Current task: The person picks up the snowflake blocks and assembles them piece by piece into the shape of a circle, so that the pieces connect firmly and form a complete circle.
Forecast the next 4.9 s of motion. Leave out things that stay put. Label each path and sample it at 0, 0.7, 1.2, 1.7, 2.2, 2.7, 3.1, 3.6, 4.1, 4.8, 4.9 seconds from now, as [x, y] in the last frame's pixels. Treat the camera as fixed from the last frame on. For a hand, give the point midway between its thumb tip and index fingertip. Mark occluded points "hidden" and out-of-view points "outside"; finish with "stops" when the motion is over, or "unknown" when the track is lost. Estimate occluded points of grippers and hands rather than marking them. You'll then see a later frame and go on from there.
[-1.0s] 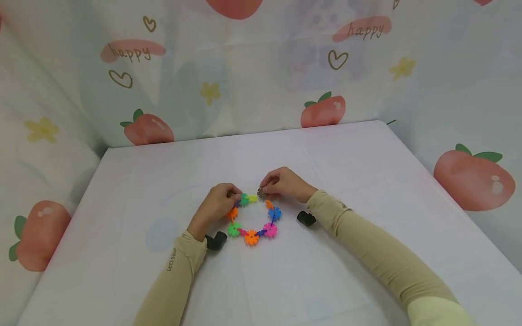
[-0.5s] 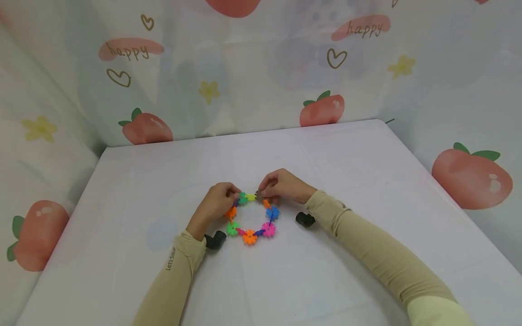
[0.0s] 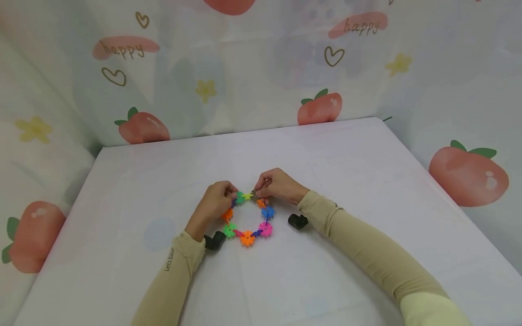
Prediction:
left hand: [247, 195] [246, 196] [248, 195] [259, 192] [262, 198] [263, 199] [264, 201] [264, 200] [265, 199] [250, 193] [242, 201]
right hand: [266, 194] [269, 192] [273, 207] [274, 209] [275, 208] [274, 208] [273, 209] [272, 209] [273, 207] [252, 198] [248, 201]

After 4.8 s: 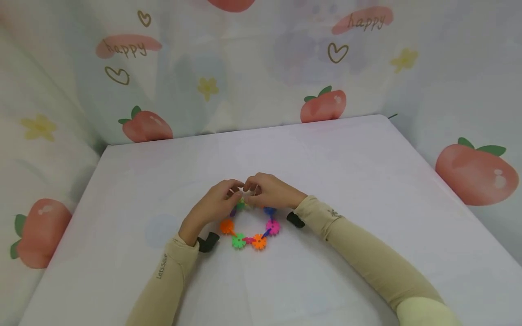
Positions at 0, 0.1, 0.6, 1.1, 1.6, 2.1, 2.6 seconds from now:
ring of colorful snowflake blocks: [250, 222] [250, 222] [252, 221] [252, 219] [251, 219] [251, 220] [257, 186]
left hand: [253, 192] [245, 200] [245, 217] [243, 208] [244, 202] [234, 209] [243, 174]
right hand: [255, 197] [250, 199] [245, 206] [251, 204] [249, 203] [274, 196] [281, 174]

